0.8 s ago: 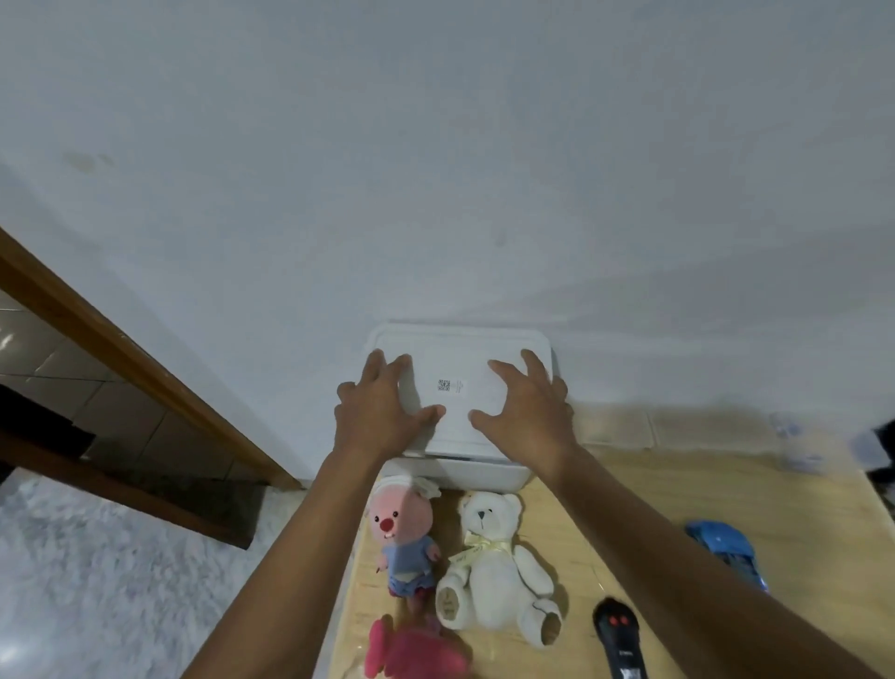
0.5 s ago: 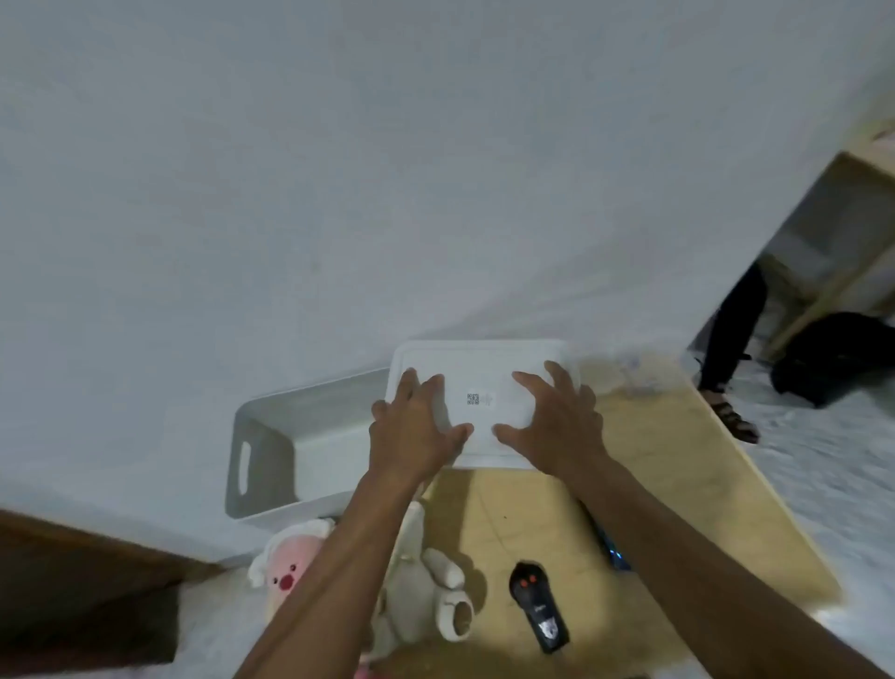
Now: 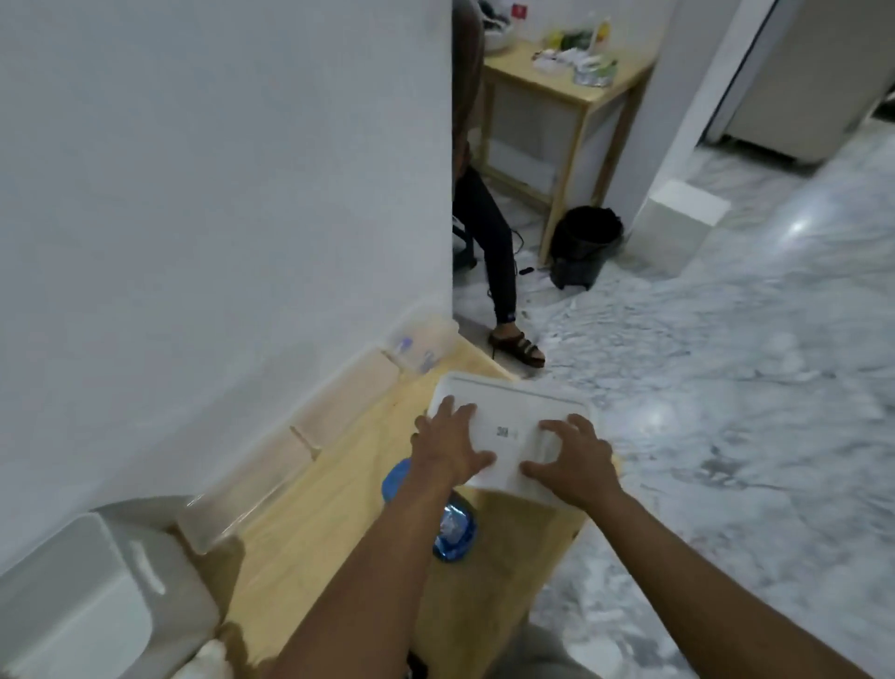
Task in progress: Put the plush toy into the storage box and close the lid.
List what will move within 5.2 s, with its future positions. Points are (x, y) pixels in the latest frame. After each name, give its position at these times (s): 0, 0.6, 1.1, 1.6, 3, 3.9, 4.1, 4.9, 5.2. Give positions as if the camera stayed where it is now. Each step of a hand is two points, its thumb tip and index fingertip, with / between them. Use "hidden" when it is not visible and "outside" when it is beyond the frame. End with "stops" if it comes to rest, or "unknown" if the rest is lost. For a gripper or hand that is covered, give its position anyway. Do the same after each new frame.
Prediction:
white plastic box lid: (508, 434) (521, 438) (443, 536) stops
white teddy bear: (207, 664) (207, 664) (207, 664) outside (20, 677) (105, 643) stops
black remote control: (415, 666) (415, 666) (415, 666) (415, 666) (415, 666) (415, 666) (415, 666) (172, 637) outside
left hand: (497, 454)/(470, 401) (476, 432)/(463, 397) (107, 659)/(95, 630) outside outside outside outside outside outside
right hand: (515, 467)/(538, 426) (519, 454)/(530, 418) (184, 657)/(168, 623) outside outside (87, 663)/(68, 664) outside/(311, 619) (173, 668)/(141, 610) outside/(2, 659)

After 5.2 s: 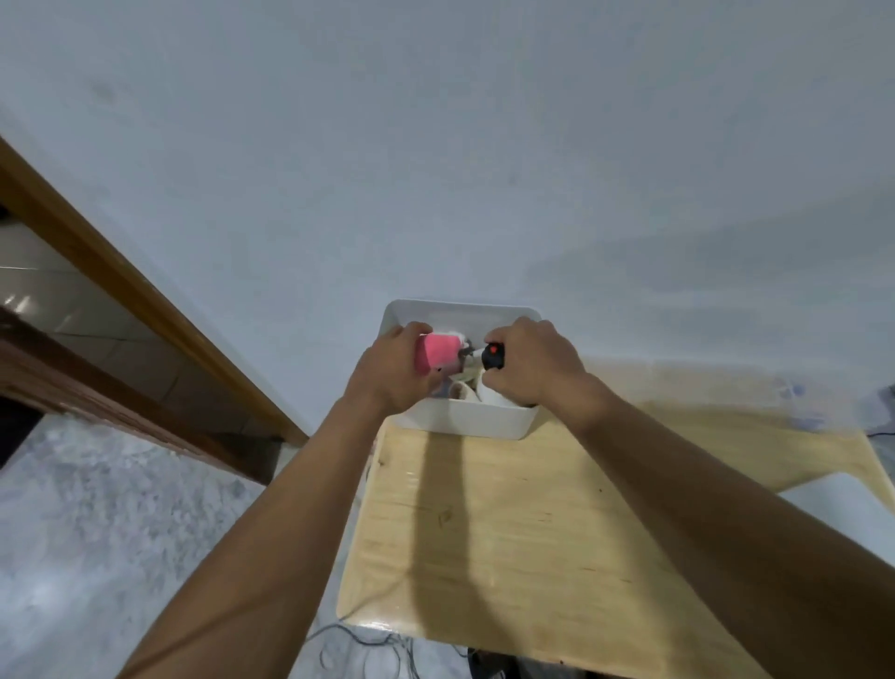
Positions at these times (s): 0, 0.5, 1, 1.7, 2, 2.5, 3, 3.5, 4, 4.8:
white plastic box lid: (853, 515) (853, 515) (853, 515) (891, 583) (872, 582) outside (696, 377) (469, 347) (455, 349) (456, 351)
small hot pink plush toy: (439, 351) (435, 388) (401, 386) (401, 386) (401, 386) (401, 386) (401, 386) hidden hidden hidden
black remote control: (494, 356) (473, 370) (508, 372) (508, 372) (508, 372) (508, 372) (508, 372) hidden hidden hidden
left hand: (447, 373)/(429, 331) (430, 384)/(433, 354) (501, 343)/(511, 331) (847, 529)/(849, 468) (835, 552)/(839, 491) (882, 532)/(860, 472) (668, 372)/(637, 312) (446, 351)/(408, 311) (433, 346)/(402, 311) (438, 365)/(408, 327)
right hand: (491, 372)/(489, 348) (467, 378)/(480, 363) (557, 329)/(555, 318) outside outside outside (714, 398)/(768, 352) (478, 366)/(500, 318) (467, 365)/(486, 321) (481, 409)/(495, 347)

